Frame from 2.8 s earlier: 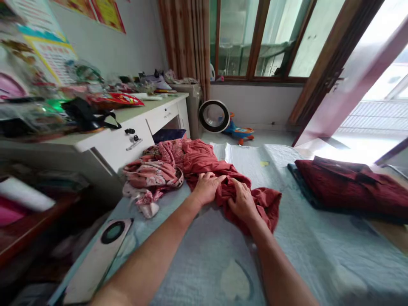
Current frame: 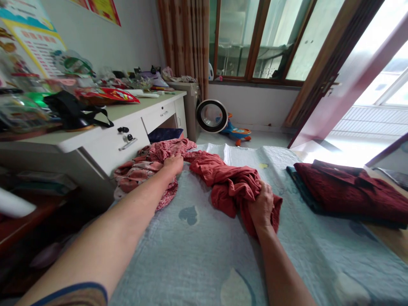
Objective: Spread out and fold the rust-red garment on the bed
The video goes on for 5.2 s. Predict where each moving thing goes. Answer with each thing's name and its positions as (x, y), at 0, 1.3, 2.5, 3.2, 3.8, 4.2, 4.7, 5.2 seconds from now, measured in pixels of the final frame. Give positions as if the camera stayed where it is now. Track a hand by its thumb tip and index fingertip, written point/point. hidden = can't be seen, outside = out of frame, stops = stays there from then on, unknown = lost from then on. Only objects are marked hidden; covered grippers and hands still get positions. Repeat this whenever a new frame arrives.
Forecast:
pink floral garment: (153, 168) hidden (144, 174) stops
right hand: (248, 189)/(255, 180) (236, 201)/(239, 183) stops

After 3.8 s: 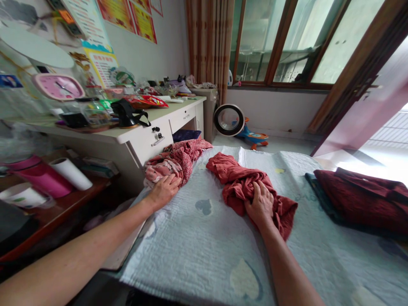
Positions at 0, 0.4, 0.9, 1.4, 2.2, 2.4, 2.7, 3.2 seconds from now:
rust-red garment: (249, 186) (249, 186) (249, 186) (249, 186) (249, 186) (247, 186) (247, 186) (239, 189)
left hand: (175, 190)/(179, 191) (179, 194)/(182, 190) (190, 172)/(192, 166) (184, 174)/(188, 173) (236, 205)/(239, 184) (237, 204)/(237, 183) (233, 202)/(239, 189) (213, 192)/(217, 182)

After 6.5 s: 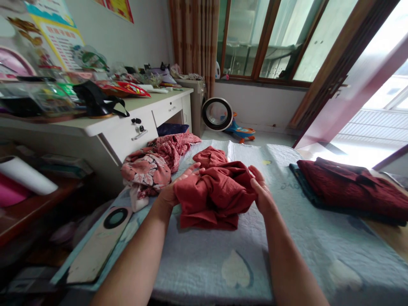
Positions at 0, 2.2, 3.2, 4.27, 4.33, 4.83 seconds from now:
rust-red garment: (217, 190) (222, 180) (223, 164) (222, 167) (222, 168) (221, 176)
right hand: (251, 179)/(248, 170) (235, 187)/(235, 188) (236, 183)/(242, 171) (234, 184)/(234, 177) (234, 183)/(234, 178) (250, 175)/(247, 175)

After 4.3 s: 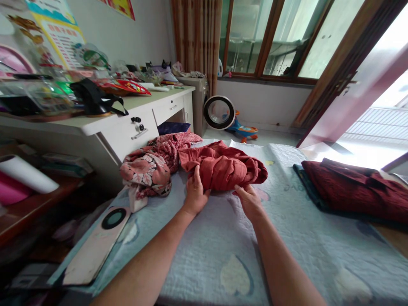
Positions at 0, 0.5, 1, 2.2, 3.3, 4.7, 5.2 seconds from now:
rust-red garment: (223, 168) (222, 178) (221, 178) (222, 181) (223, 201) (229, 199) (229, 198)
left hand: (209, 188)/(199, 165) (199, 175)/(197, 165) (208, 186)/(209, 173) (210, 190)/(209, 172) (193, 194)/(194, 180) (215, 232)/(222, 230) (218, 213)/(221, 215)
right hand: (235, 185)/(235, 179) (252, 177)/(249, 177) (235, 186)/(249, 169) (232, 193)/(239, 173) (264, 216)/(270, 195) (249, 224)/(245, 221) (243, 234)/(238, 228)

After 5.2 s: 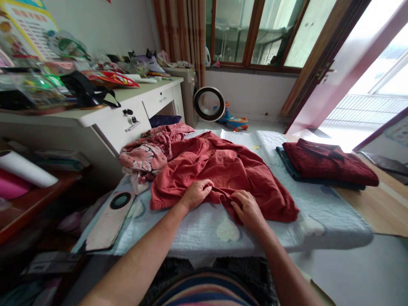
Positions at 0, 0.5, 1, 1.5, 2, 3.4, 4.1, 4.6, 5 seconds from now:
rust-red garment: (221, 176) (220, 176) (220, 176) (219, 174) (216, 175) (217, 181) (222, 186) (217, 188) (218, 187)
left hand: (212, 188)/(215, 190) (213, 202)/(223, 202) (217, 216)/(220, 205) (210, 193)/(213, 194) (216, 203)/(218, 200) (217, 195)/(219, 191) (211, 196)/(211, 193) (228, 158)/(226, 153) (227, 166)/(225, 156)
right hand: (233, 201)/(229, 198) (242, 197)/(236, 198) (227, 212)/(230, 206) (239, 208)/(235, 208) (216, 225)/(212, 220) (274, 185)/(276, 179) (280, 190)/(279, 189) (243, 142)/(242, 143) (237, 150)/(238, 149)

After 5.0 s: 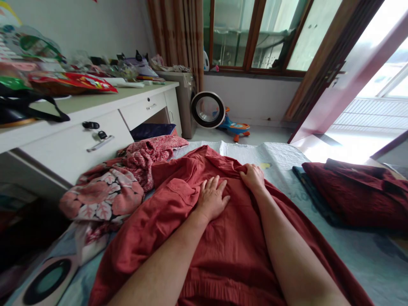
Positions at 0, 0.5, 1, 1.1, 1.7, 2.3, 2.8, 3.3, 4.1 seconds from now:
right hand: (242, 171)/(243, 169) (276, 156)/(279, 156) unknown

